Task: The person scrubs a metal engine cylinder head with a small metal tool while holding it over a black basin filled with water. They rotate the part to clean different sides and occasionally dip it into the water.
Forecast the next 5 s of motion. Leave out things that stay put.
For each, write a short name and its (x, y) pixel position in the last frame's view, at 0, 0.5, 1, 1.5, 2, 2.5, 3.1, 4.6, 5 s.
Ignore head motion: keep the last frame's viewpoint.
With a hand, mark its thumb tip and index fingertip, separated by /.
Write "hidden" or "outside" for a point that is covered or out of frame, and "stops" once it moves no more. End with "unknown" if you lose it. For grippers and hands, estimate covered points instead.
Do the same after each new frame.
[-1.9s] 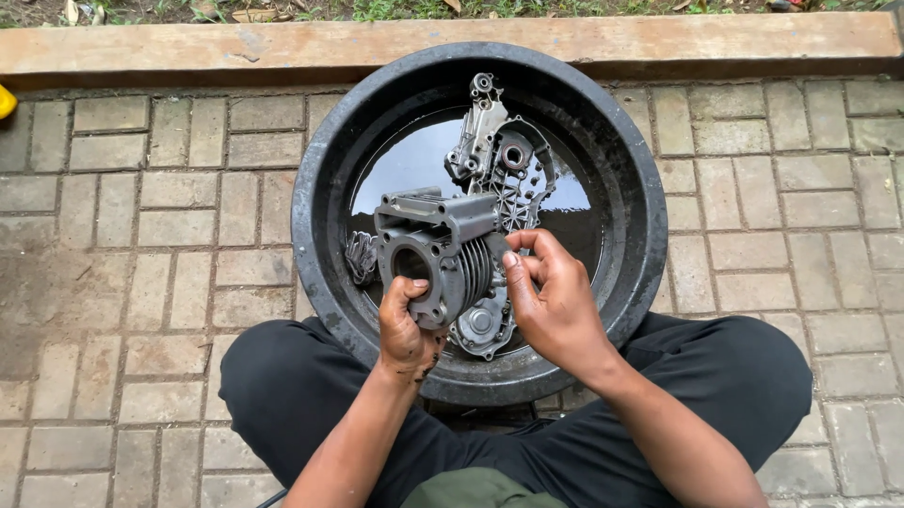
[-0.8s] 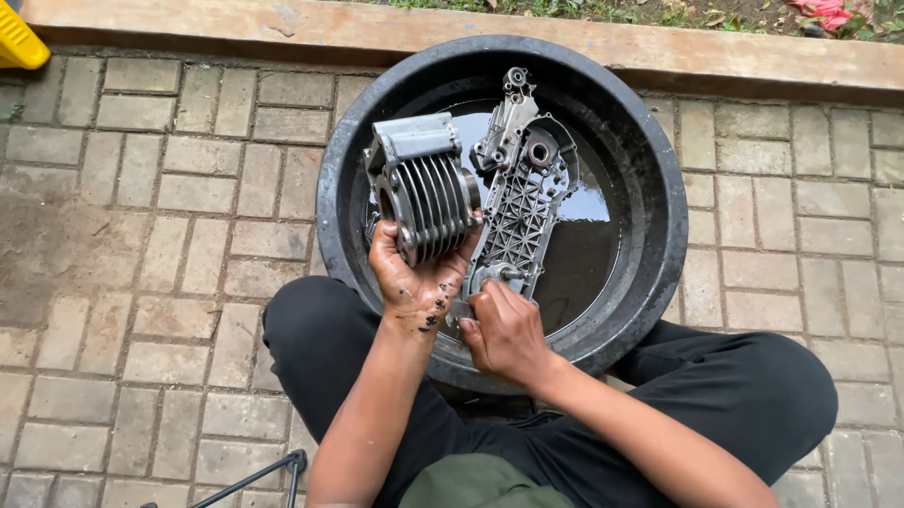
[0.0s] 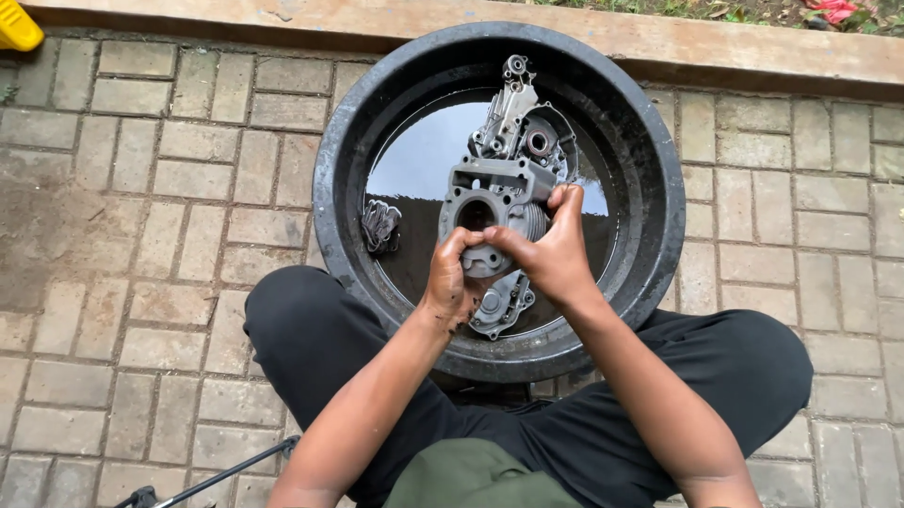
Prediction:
finned metal engine cylinder: (494, 212) (511, 220) (529, 241) (539, 254) (528, 265) (525, 268) (530, 268) (533, 257) (533, 257)
left hand: (479, 235)/(485, 228) (502, 239)/(487, 227) (512, 254)/(499, 237) (530, 261)/(517, 241) (519, 269)/(504, 244) (523, 270)/(504, 246) (529, 269)/(509, 246) (373, 168)/(388, 168) (376, 172)/(392, 173)
right hand: (475, 235)/(545, 205) (505, 225)/(558, 203) (524, 248)/(558, 232) (538, 266)/(566, 253) (527, 272)/(545, 259) (533, 246)/(536, 250) (537, 237)/(535, 260) (411, 189)/(403, 205) (440, 193)/(431, 206)

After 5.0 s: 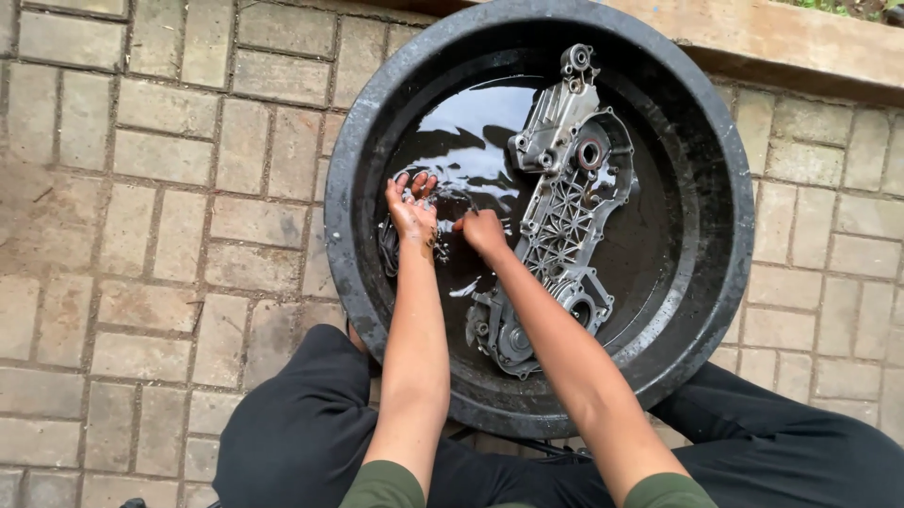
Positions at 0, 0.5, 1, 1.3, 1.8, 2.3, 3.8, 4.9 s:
finned metal engine cylinder: (576, 305) (576, 305) (576, 305) (576, 305) (576, 305) (576, 305) (551, 313) (601, 320)
left hand: (385, 177)/(402, 175) (393, 190)/(408, 185) (382, 186)/(405, 179) (392, 186)/(418, 179) (402, 179)/(421, 179) (389, 196)/(412, 199) (498, 314)/(475, 280) (546, 371)/(525, 334)
right hand: (462, 213)/(450, 224) (452, 263)/(425, 234) (462, 221)/(445, 220) (453, 240)/(431, 227) (450, 231)/(429, 228) (466, 272)/(446, 271) (564, 320)/(602, 306) (620, 323)/(659, 317)

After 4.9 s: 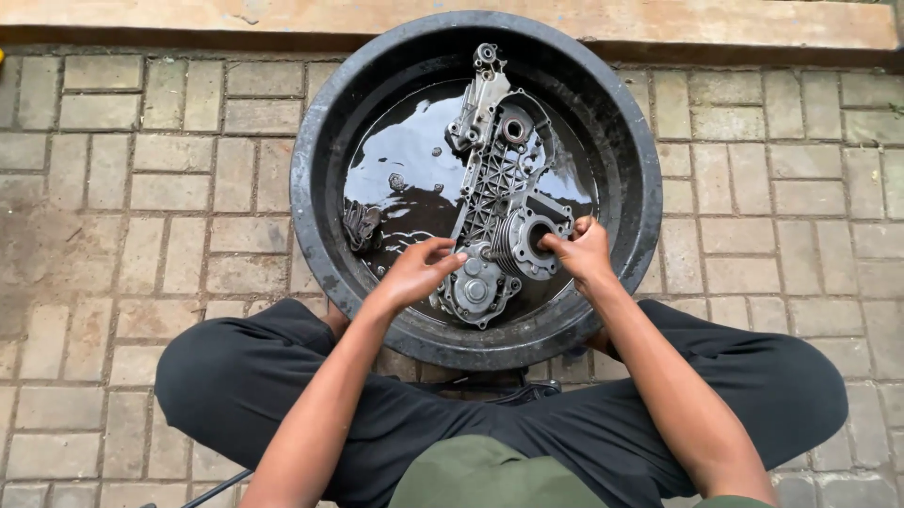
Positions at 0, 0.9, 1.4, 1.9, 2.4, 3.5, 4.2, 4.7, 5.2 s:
finned metal engine cylinder: (531, 240) (492, 244) (480, 237) (451, 235) (444, 243) (507, 175) (450, 181) (399, 168) (419, 201)
small flat metal scraper blade: hidden hidden hidden hidden (488, 209) hidden (570, 141) (539, 162) (511, 181)
left hand: (466, 259)/(457, 245) (468, 254)/(487, 250) (458, 252)/(482, 249) (430, 265)/(437, 224) (423, 280)/(407, 217) (481, 262)/(469, 102) (461, 188)/(432, 121) (358, 155)/(383, 114) (368, 165)/(390, 127)
right hand: (547, 240)/(579, 229) (495, 230)/(517, 218) (497, 232)/(522, 210) (540, 182)/(521, 201) (495, 217)/(480, 201) (578, 157)/(564, 131) (527, 132)/(524, 137) (539, 161)/(518, 162) (529, 189)/(518, 174)

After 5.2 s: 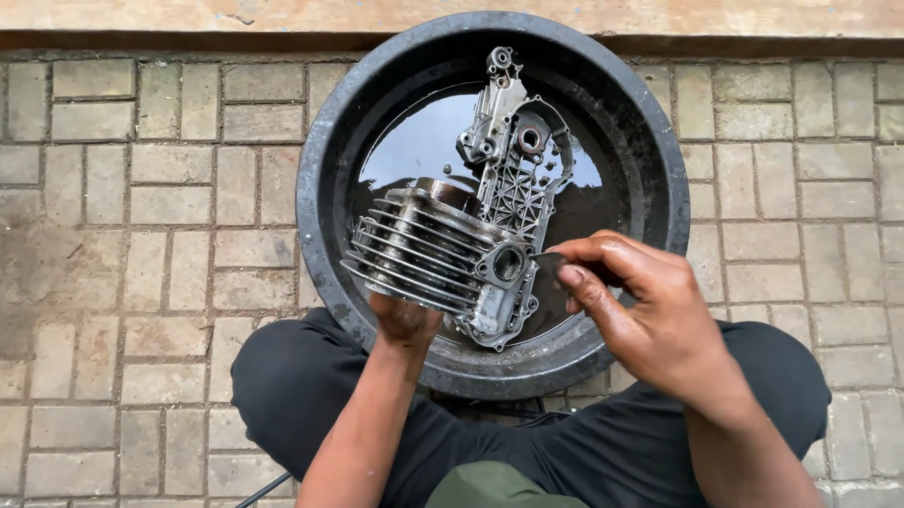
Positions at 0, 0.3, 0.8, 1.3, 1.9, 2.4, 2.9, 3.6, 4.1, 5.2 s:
finned metal engine cylinder: (438, 258) (440, 253) (446, 260) (445, 258) (452, 273) (456, 276) (461, 277) (471, 282) (474, 282) (479, 283)
small flat metal scraper blade: (547, 260) (543, 254) (539, 256) (540, 264) (534, 291) (538, 301) (546, 296) (544, 290) (544, 296) (548, 298)
left hand: (383, 226)/(406, 182) (393, 259)/(411, 228) (399, 265)/(414, 234) (404, 235)/(425, 184) (426, 244)/(441, 216) (440, 256)/(452, 237) (447, 252)/(462, 229) (449, 254)/(467, 232) (450, 257)/(462, 237) (460, 268)/(473, 236)
right hand: (568, 272)/(554, 250) (555, 269)/(559, 250) (552, 270)/(555, 254) (543, 267)/(547, 259) (549, 288)/(539, 284) (549, 296)/(539, 294) (553, 293)/(555, 274) (553, 283)/(552, 284) (551, 290)/(553, 290) (557, 293)/(561, 296)

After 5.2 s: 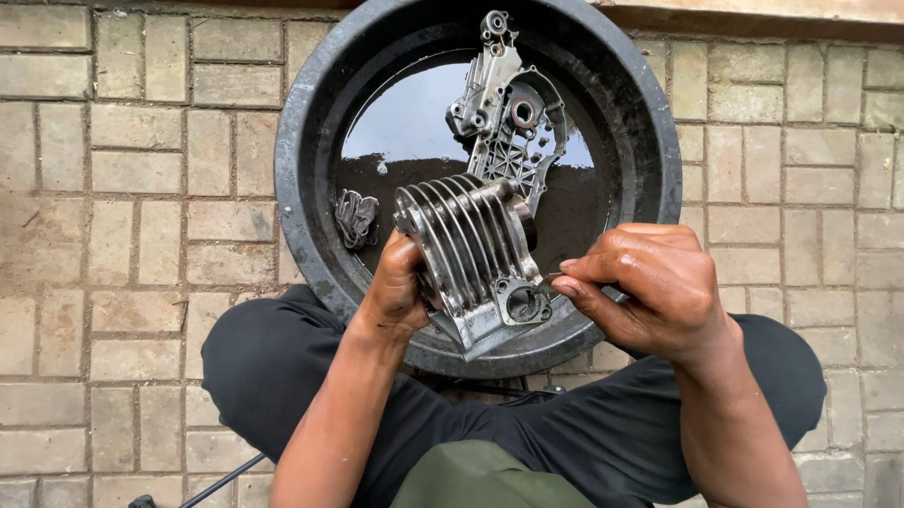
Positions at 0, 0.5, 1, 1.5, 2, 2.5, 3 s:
finned metal engine cylinder: (470, 261) (461, 256) (447, 238) (435, 232) (434, 238) (424, 241) (422, 239)
small flat metal scraper blade: (548, 278) (544, 271) (534, 254) (536, 242) (540, 250) (527, 255) (525, 246)
left hand: (451, 244)/(465, 211) (446, 242)/(456, 213) (425, 234)/(436, 205) (417, 228)/(424, 202) (420, 240)/(428, 211) (407, 234)/(413, 221) (404, 239)/(410, 236)
right hand: (558, 273)/(562, 276) (555, 267)/(556, 273) (551, 247)/(558, 259) (557, 231)/(553, 244) (550, 248)/(558, 239) (537, 254)/(545, 252) (535, 248)/(545, 247)

